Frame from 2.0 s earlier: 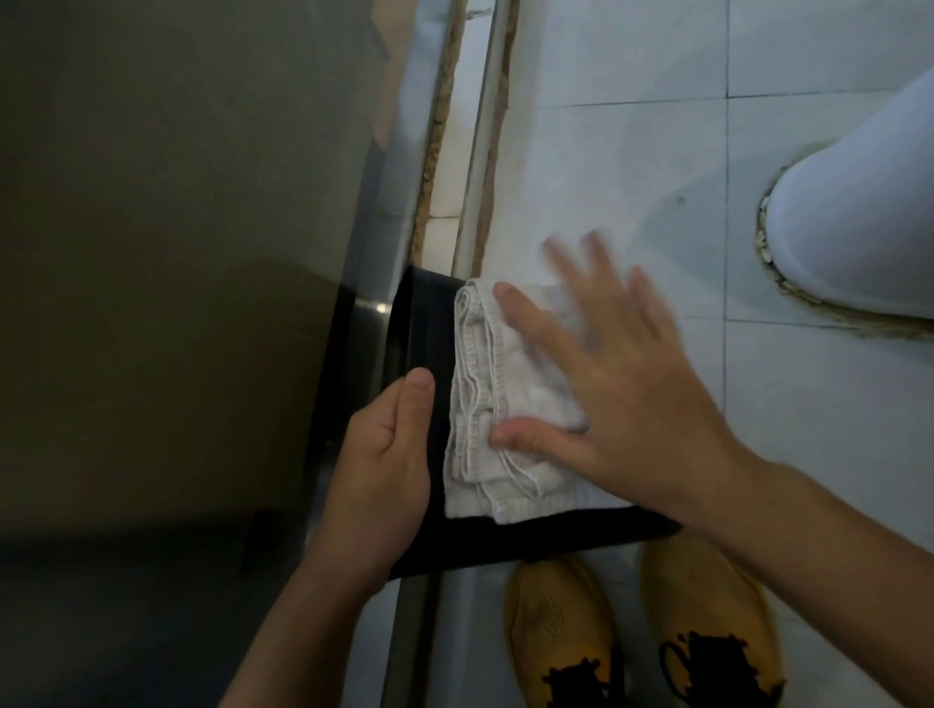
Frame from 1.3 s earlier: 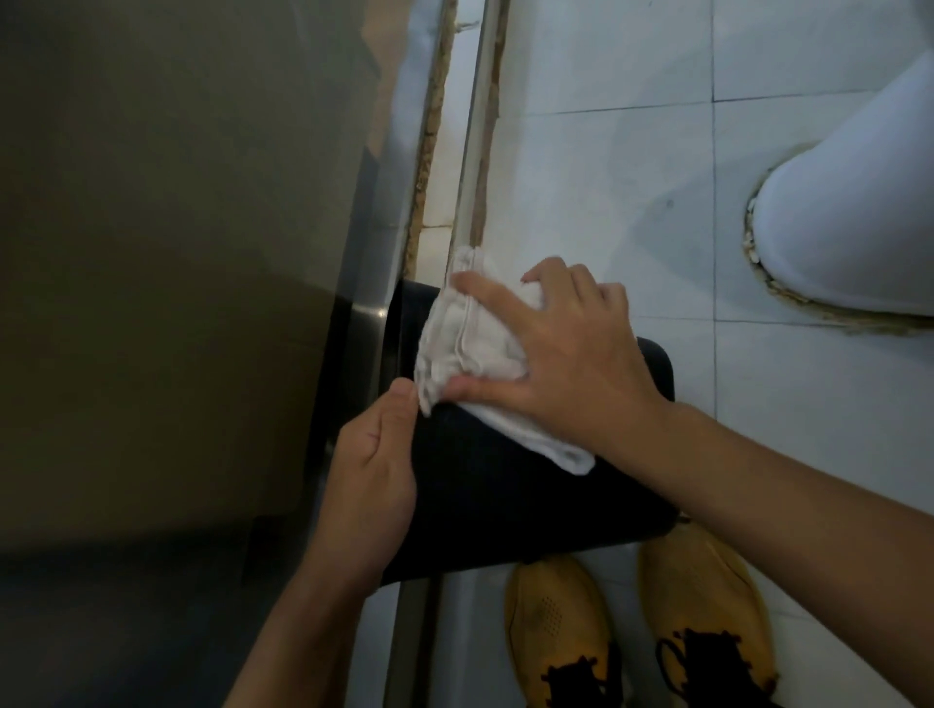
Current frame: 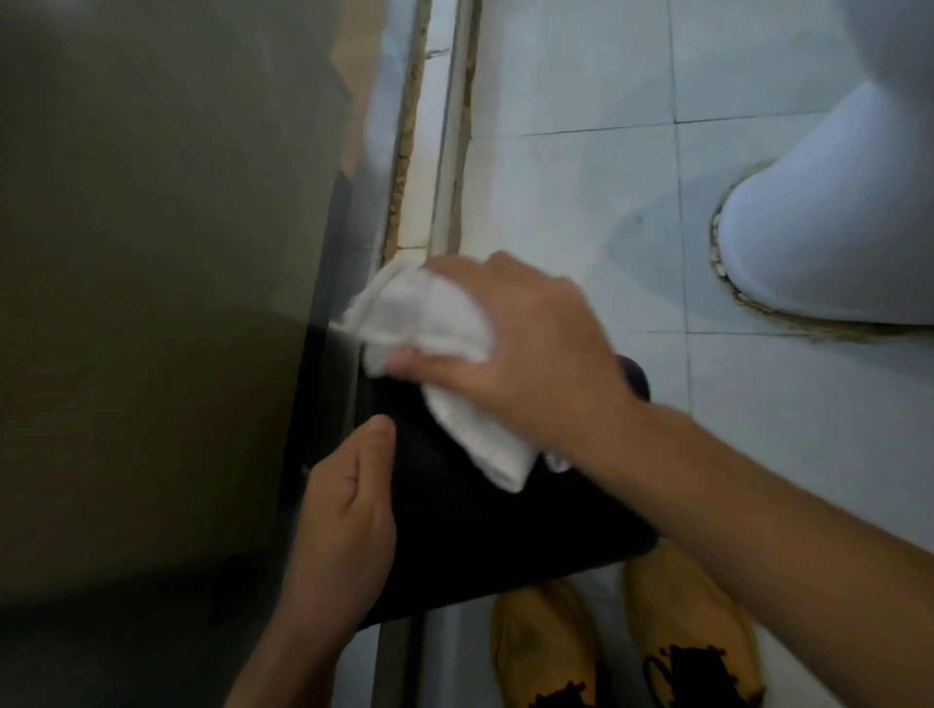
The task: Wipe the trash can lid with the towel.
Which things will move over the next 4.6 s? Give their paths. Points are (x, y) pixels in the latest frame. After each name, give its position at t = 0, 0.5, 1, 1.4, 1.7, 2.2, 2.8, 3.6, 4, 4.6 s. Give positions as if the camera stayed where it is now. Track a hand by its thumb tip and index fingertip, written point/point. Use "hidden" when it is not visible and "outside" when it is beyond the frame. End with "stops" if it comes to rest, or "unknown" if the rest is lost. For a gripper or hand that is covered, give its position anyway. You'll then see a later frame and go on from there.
black plastic trash can: (489, 470) (503, 462) (500, 471) (498, 463) (491, 464) (501, 468) (499, 464) (497, 466) (505, 487) (514, 503)
white towel: (452, 358) (695, 335) (651, 299) (728, 472) (648, 484) (714, 368) (705, 420) (680, 487) (592, 458) (613, 525)
left hand: (388, 418)/(416, 471) (387, 415)/(417, 471) (395, 425)/(412, 478) (408, 414)/(421, 463) (392, 419)/(419, 467) (388, 420)/(418, 469) (392, 414)/(413, 462) (385, 280)/(431, 329) (403, 329)/(445, 367) (413, 375)/(469, 402)
right hand: (385, 359)/(422, 267) (659, 310)/(693, 270) (618, 274)/(663, 231) (696, 451)/(718, 393) (618, 493)/(642, 419) (683, 340)/(701, 304) (674, 402)/(685, 350) (649, 485)/(635, 413) (563, 474)/(577, 386) (580, 547)/(585, 432)

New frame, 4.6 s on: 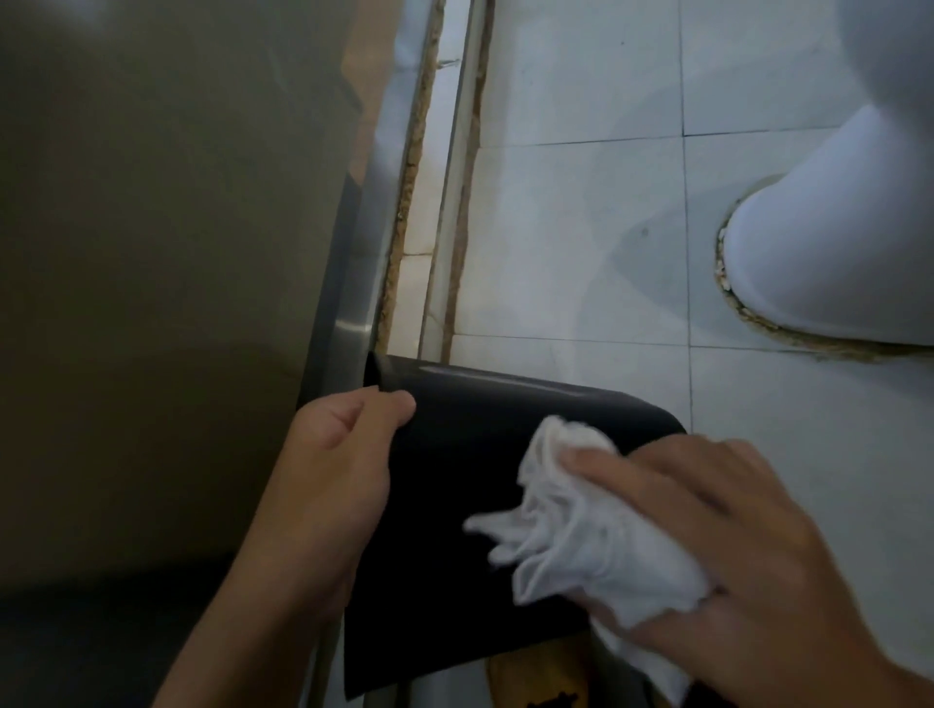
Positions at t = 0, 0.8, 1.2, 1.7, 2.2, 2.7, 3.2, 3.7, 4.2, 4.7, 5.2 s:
black plastic trash can: (504, 514) (547, 483) (551, 518) (555, 514) (557, 516) (548, 530) (547, 523) (557, 518) (555, 503) stops
white towel: (598, 540) (748, 444) (693, 474) (539, 515) (510, 530) (519, 588) (519, 546) (508, 560) (602, 483) (707, 489) (627, 467)
left hand: (409, 385)/(462, 413) (428, 527)/(434, 575) (448, 569)/(473, 492) (433, 510)/(464, 530) (438, 521)/(464, 536) (420, 530)/(453, 561) (421, 527)/(455, 562) (420, 511)/(447, 544) (422, 502)/(450, 535) (425, 500)/(459, 552) (426, 514)/(479, 519)
right hand: (565, 560)/(575, 446) (714, 431)/(735, 335) (659, 463)/(668, 356) (528, 520)/(532, 420) (476, 573)/(485, 456) (484, 630)/(469, 515) (492, 584)/(488, 469) (476, 611)/(463, 494) (560, 476)/(566, 405) (681, 461)/(687, 425) (612, 440)/(629, 379)

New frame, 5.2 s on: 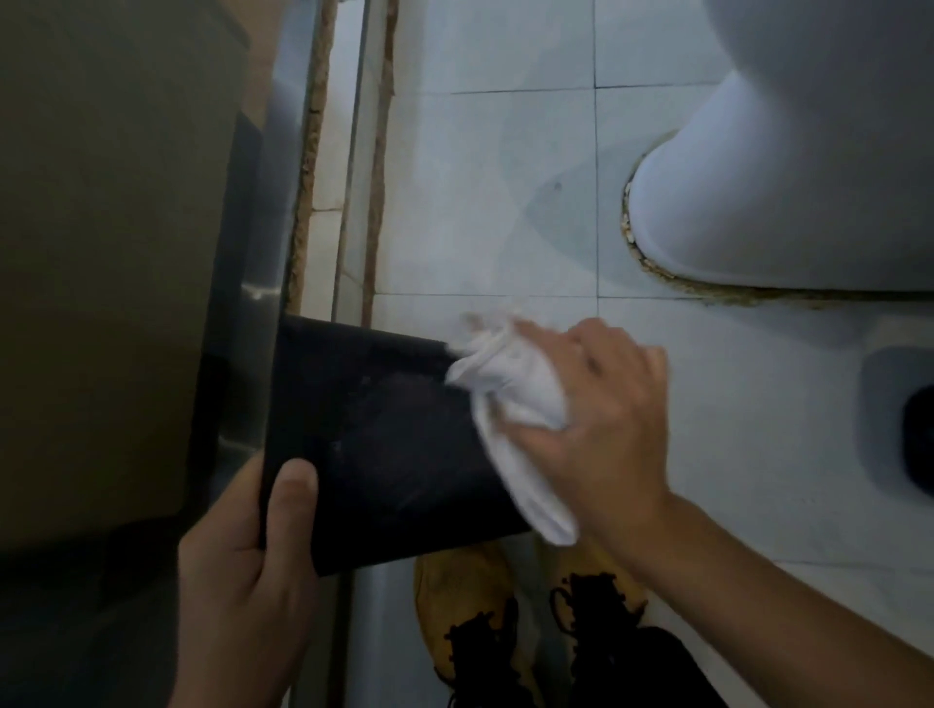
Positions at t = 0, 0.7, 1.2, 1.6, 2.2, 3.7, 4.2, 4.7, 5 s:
black plastic trash can: (435, 441) (440, 439) (441, 437) (432, 419) (416, 416) (454, 513) hidden hidden hidden
white towel: (514, 406) (470, 321) (347, 348) (340, 360) (413, 379) (611, 397) hidden hidden hidden
left hand: (302, 458)/(355, 459) (297, 455)/(323, 505) (305, 459)/(347, 480) (298, 435)/(334, 466) (303, 422)/(334, 466) (304, 458)/(296, 402) unknown
right hand: (498, 382)/(518, 325) (430, 292)/(469, 250) (302, 329)/(353, 252) (290, 363)/(342, 278) (380, 374)/(419, 302) (513, 276)/(539, 241) unknown

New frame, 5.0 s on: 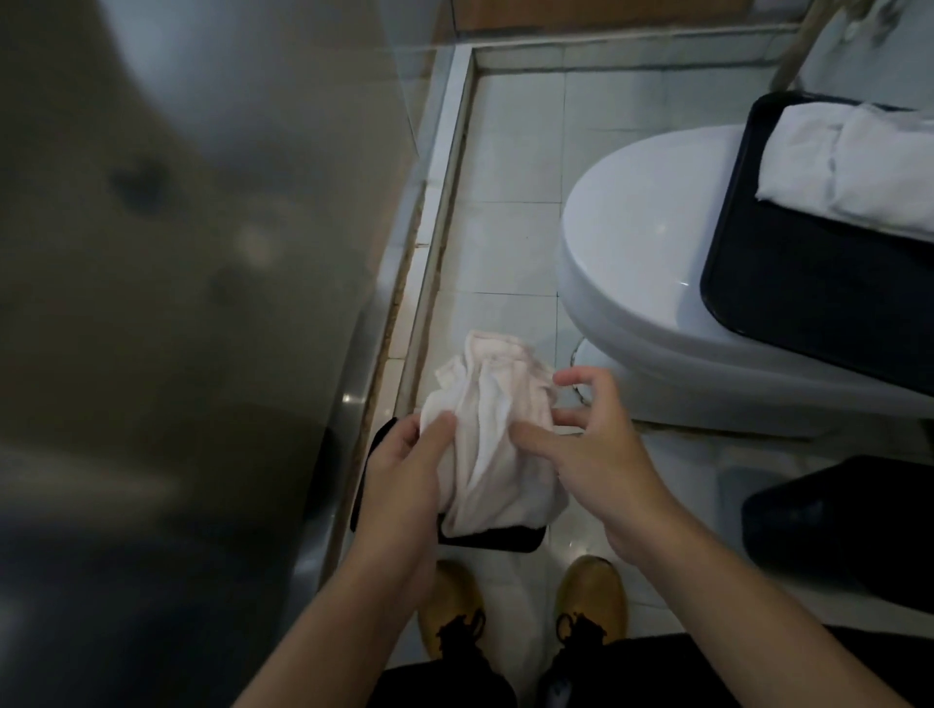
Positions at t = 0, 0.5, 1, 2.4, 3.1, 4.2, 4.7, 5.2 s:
black plastic trash can: (450, 493) (450, 493) (450, 493) (450, 493) hidden (457, 484) (459, 477) (457, 476)
white towel: (492, 435) (490, 402) (453, 486) (527, 439) (482, 472) (420, 486) (464, 477) (495, 480)
left hand: (457, 414)/(466, 406) (353, 361)/(382, 352) (439, 397)/(474, 391) (478, 427)/(460, 404) (402, 351)/(395, 354) (395, 465)/(412, 463) (399, 440)/(407, 472) (400, 442)/(407, 472)
right hand: (509, 416)/(544, 377) (608, 429)/(580, 405) (505, 507)/(472, 404) (549, 427)/(581, 433) (492, 459)/(465, 441) (420, 484)/(416, 465) (463, 477)/(464, 447) (492, 482)/(496, 449)

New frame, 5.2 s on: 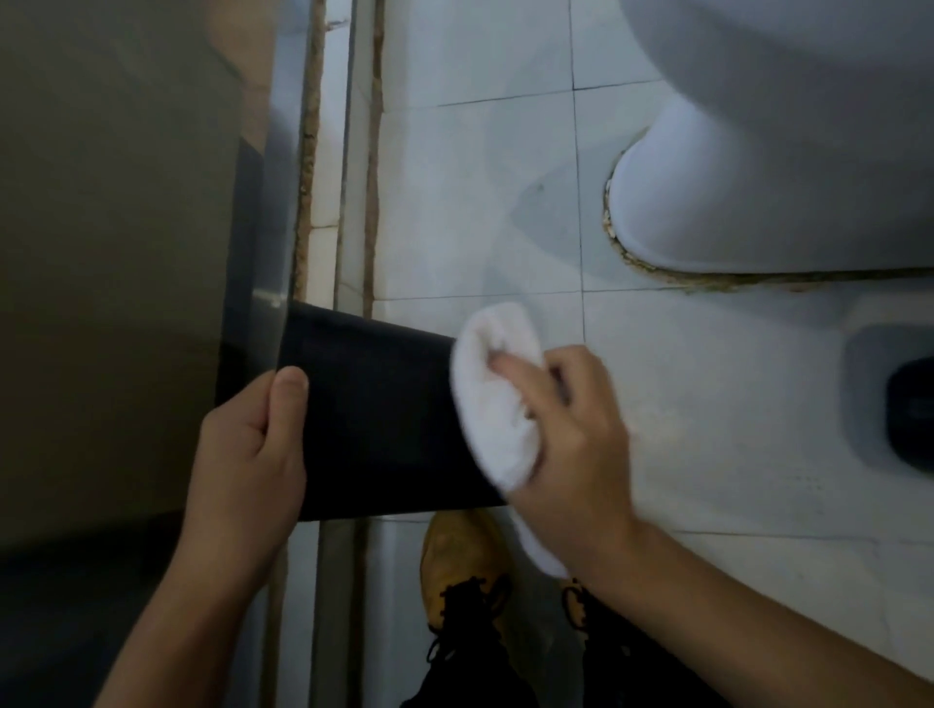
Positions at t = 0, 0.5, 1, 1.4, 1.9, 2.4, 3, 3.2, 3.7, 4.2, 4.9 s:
black plastic trash can: (430, 416) (436, 430) (429, 420) (430, 427) (426, 428) (431, 448) (415, 386) (418, 392) (409, 396) (406, 402) (402, 402)
white towel: (504, 412) (560, 413) (459, 369) (646, 402) (449, 414) (491, 471) (471, 436) (406, 436) (365, 333) (344, 413) (374, 382)
left hand: (297, 372)/(327, 425) (295, 382)/(327, 438) (292, 387)/(314, 448) (289, 386)/(331, 446) (287, 383)/(340, 422) (316, 341)/(367, 387) (298, 420)/(331, 462) (295, 419)/(327, 453) (282, 427)/(304, 470) (269, 432)/(296, 472) (261, 445)/(287, 483)
right hand: (498, 416)/(500, 356) (532, 408)/(554, 350) (415, 332)/(427, 314) (618, 353)/(649, 371) (440, 414)/(443, 340) (465, 460)/(467, 388) (442, 434)/(447, 365) (398, 445)/(391, 384) (336, 311)/(344, 249) (339, 413)/(329, 361) (360, 377)/(350, 321)

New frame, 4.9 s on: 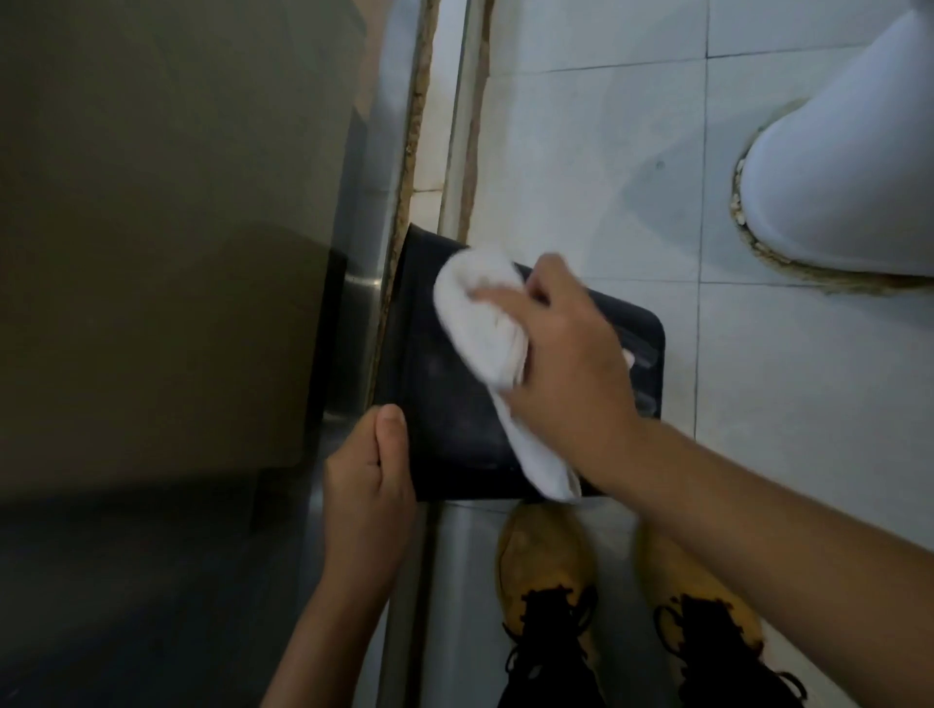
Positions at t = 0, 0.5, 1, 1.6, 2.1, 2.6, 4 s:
white towel: (499, 353) (460, 394) (462, 373) (528, 415) (527, 375) (633, 332) (584, 409)
left hand: (388, 408)/(398, 453) (391, 405)/(415, 441) (391, 409)/(408, 455) (392, 411)/(411, 465) (397, 408)/(409, 458) (396, 411)/(417, 460) (394, 407)/(417, 455)
right hand: (485, 347)/(480, 284) (461, 395)/(439, 347) (444, 382)/(425, 332) (532, 396)/(519, 368) (514, 372)/(528, 334) (612, 311)/(642, 268) (578, 410)/(580, 364)

